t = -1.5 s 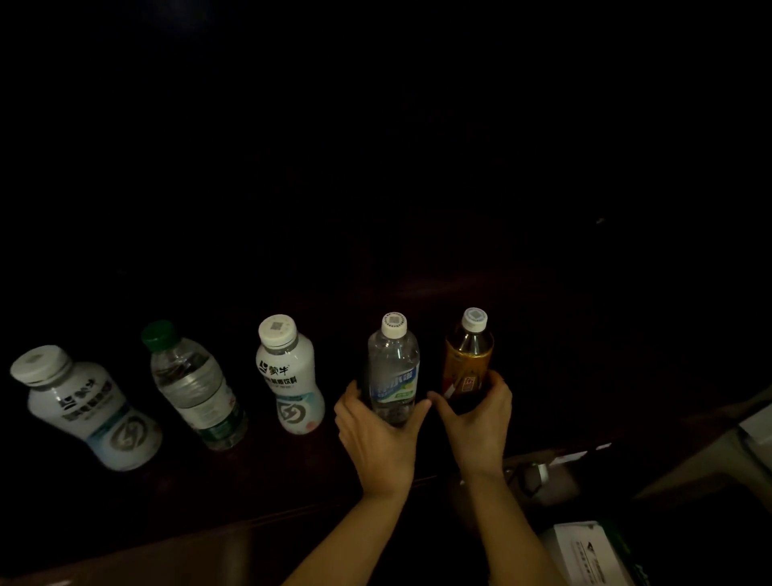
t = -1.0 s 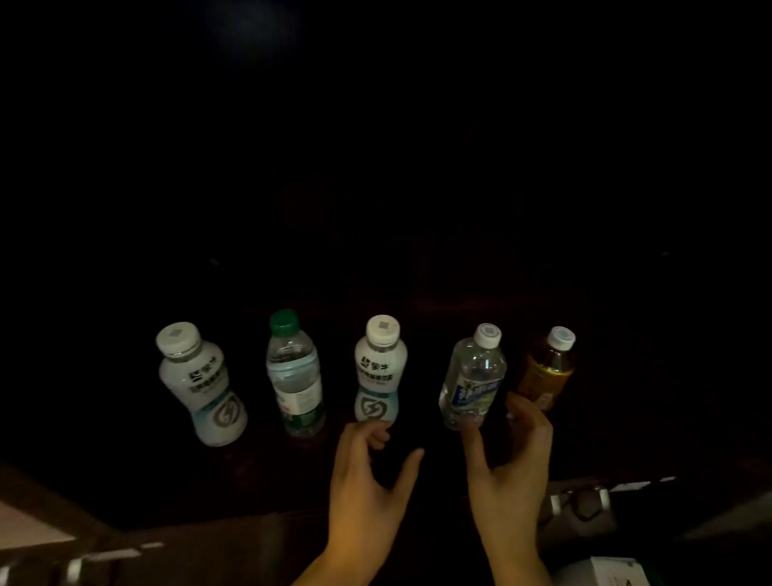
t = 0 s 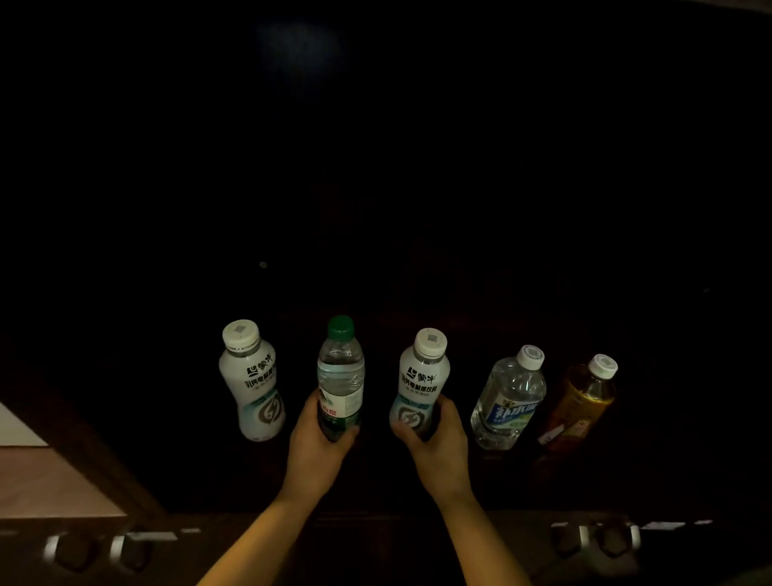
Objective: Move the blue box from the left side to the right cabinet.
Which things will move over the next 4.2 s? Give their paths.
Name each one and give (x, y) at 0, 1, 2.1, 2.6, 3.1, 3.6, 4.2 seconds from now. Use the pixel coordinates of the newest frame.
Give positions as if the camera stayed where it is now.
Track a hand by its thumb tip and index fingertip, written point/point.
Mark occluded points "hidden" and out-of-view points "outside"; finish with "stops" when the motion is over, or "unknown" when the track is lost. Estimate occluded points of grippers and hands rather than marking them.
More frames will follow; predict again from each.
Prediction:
white drink bottle with teal band: (252, 383) (252, 383) (253, 376) (257, 379) (262, 382) (287, 381) (288, 382)
left hand: (357, 430)/(334, 388) (381, 420)/(334, 398) (293, 410)/(236, 384) (277, 415)/(248, 388) (273, 417)/(259, 383) (293, 418)/(278, 382) (294, 419)/(277, 385)
right hand: (395, 424)/(424, 395) (405, 426)/(422, 391) (316, 431)/(341, 397) (329, 424)/(357, 376) (326, 423)/(359, 380) (314, 424)/(346, 380) (398, 437)/(425, 415)

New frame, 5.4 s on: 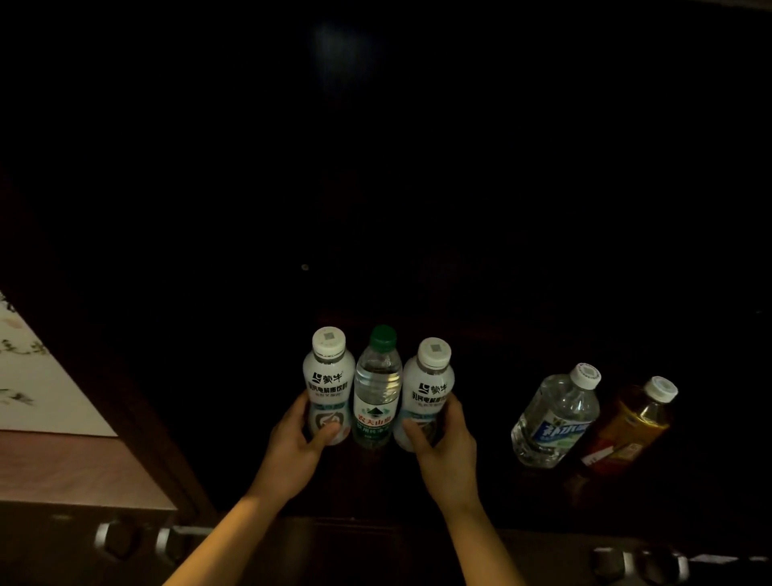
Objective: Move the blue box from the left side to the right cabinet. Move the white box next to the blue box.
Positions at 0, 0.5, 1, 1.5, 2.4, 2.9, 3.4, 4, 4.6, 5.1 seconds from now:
white drink bottle with teal band: (328, 387) (328, 386) (327, 386) (327, 388) (325, 386) (326, 386) (327, 387) (329, 391) (322, 403) (322, 403)
clear bottle with blue label: (556, 418) (556, 418) (545, 415) (475, 404) (473, 409) stops
amber tea bottle: (630, 428) (630, 428) (630, 428) (630, 428) (633, 427) (576, 418) (519, 414) (525, 417) (551, 513) (551, 513)
left hand: (337, 424)/(321, 386) (335, 425)/(324, 387) (336, 426)/(325, 387) (336, 425)/(327, 388) (335, 427)/(325, 390) (335, 426)/(326, 389) (335, 426)/(326, 389) (334, 411)/(310, 359) (307, 317)/(293, 259) (240, 317)/(221, 229)
right hand: (404, 424)/(433, 386) (541, 453)/(586, 428) (526, 439)/(560, 407) (453, 432)/(484, 393) (604, 452)/(652, 421) (555, 439)/(592, 411) (498, 436)/(535, 404) (511, 432)/(563, 389) (481, 353)/(567, 277) (405, 350)/(496, 228)

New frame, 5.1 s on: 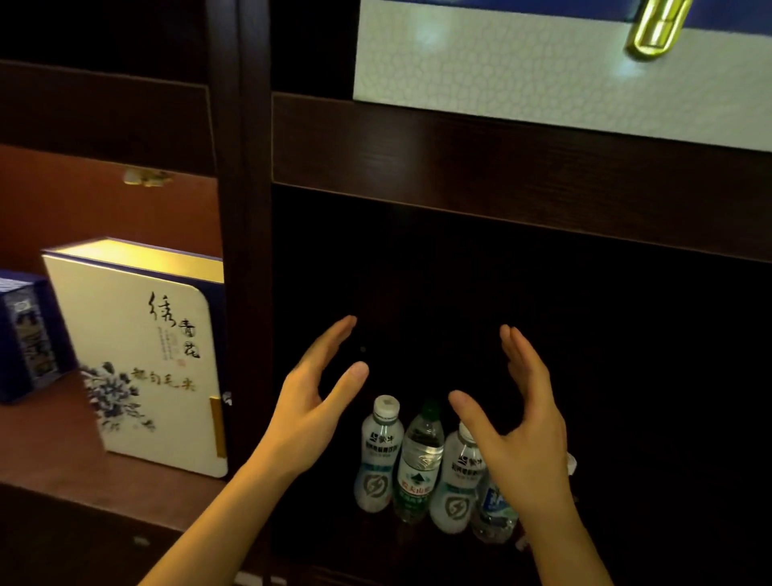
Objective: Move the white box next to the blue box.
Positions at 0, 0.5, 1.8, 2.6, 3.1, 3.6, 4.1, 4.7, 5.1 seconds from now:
blue box with patterned stripe: (27, 336) (27, 336) (27, 336) (27, 336) (27, 336) outside outside (31, 353) (50, 363)
left hand: (363, 364)/(350, 314) (177, 386)/(167, 323) outside outside outside outside outside outside outside
right hand: (459, 396)/(517, 328) (345, 410)/(387, 312) (4, 420)/(62, 332) outside outside/(13, 291) outside/(22, 289) outside/(16, 288) (33, 337)/(63, 310) (46, 346)/(78, 318)

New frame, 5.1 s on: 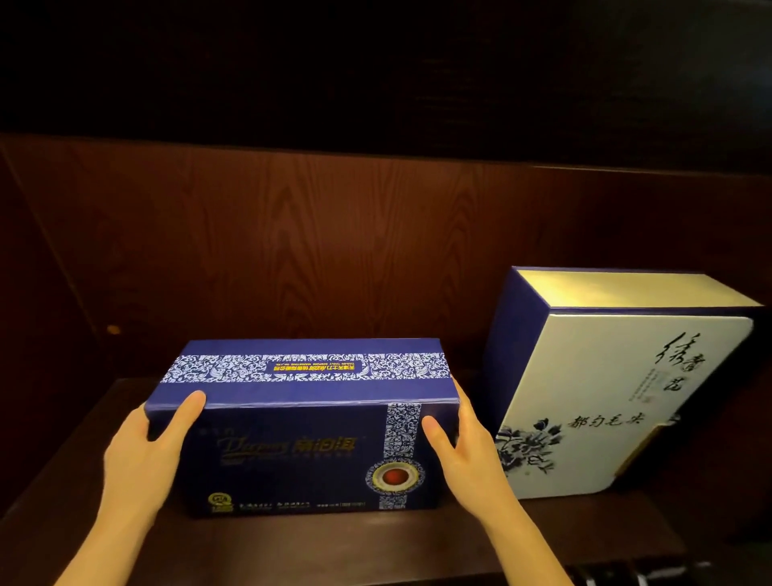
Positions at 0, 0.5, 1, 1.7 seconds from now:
blue box with patterned stripe: (309, 426) (293, 424) (291, 425) (313, 430)
white box with flowers and calligraphy: (603, 387) (603, 387) (587, 383) (561, 374)
right hand: (427, 418)/(443, 373) (679, 422)/(720, 407) (620, 420)/(669, 385) (595, 414)/(641, 378)

